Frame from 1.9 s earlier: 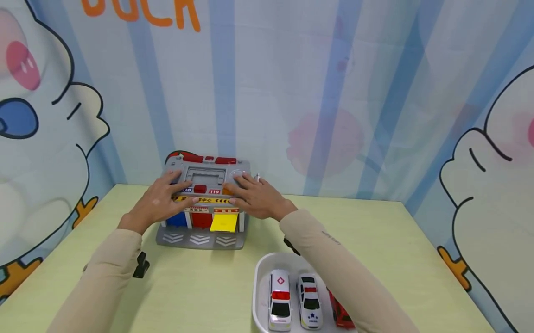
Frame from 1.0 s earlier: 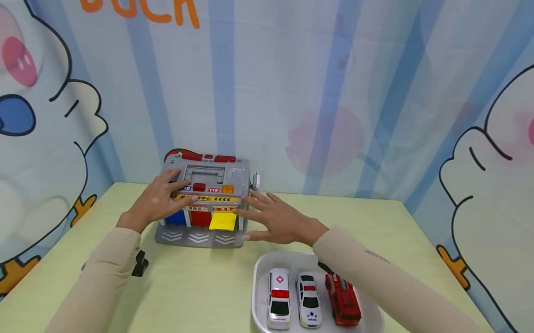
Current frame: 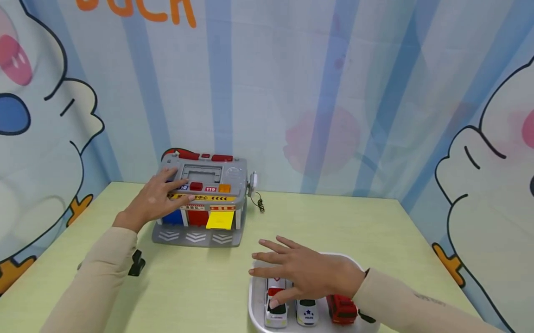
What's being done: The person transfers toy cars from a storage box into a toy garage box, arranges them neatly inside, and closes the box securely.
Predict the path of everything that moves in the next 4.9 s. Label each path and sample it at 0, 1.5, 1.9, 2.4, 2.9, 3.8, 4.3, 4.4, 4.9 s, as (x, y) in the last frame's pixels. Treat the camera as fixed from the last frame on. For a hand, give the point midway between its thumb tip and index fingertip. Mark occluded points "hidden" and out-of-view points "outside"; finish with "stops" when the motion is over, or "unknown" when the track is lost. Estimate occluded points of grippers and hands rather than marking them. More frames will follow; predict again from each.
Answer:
white toy ambulance: (276, 298) (276, 298) (275, 299) (275, 297) (280, 288) (246, 264) (222, 267) (219, 267) (217, 274)
right hand: (259, 277) (268, 309) (269, 309) (267, 306) (273, 294) (243, 270) (220, 271) (217, 273) (214, 277)

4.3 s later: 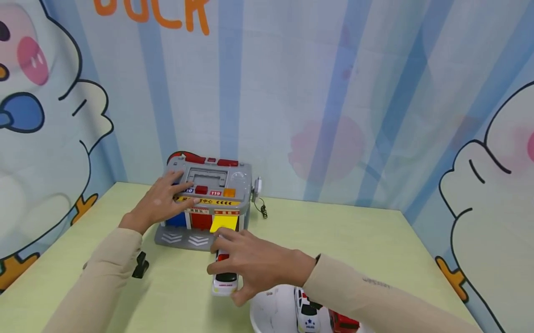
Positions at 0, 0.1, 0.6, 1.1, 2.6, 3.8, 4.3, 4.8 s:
white toy ambulance: (224, 271) (222, 271) (219, 278) (215, 279) (223, 253) (227, 243) stops
right hand: (222, 275) (220, 276) (216, 281) (214, 281) (222, 256) (231, 240) (233, 241) (237, 243)

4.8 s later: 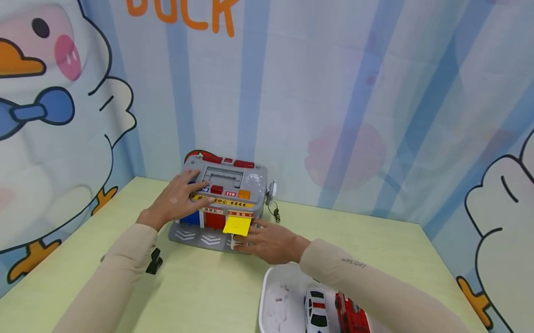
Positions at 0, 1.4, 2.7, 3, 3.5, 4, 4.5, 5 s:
right hand: (248, 245) (252, 241) (254, 243) (259, 242) (248, 235) (240, 244) stops

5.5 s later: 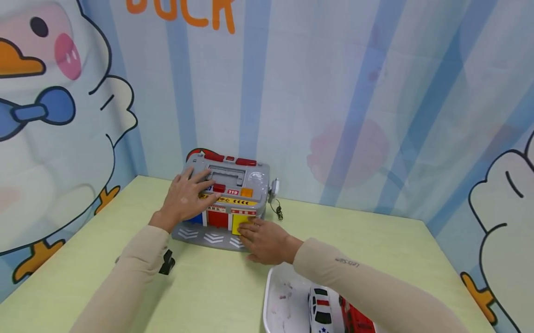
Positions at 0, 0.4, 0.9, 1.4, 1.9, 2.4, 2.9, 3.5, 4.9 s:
left hand: (220, 186) (221, 186) (221, 186) (220, 186) (220, 186) (220, 186) (221, 187) (221, 187) (218, 174)
right hand: (245, 241) (246, 238) (248, 236) (247, 236) (243, 241) (236, 232) (245, 193) unknown

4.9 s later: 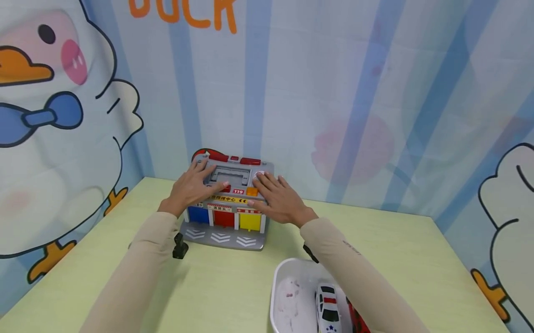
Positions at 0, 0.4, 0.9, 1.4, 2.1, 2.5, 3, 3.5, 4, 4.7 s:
red toy fire truck: (357, 319) (357, 319) (357, 319) (357, 319) (357, 319) (357, 319) (357, 319) (357, 319) (368, 310) (366, 310)

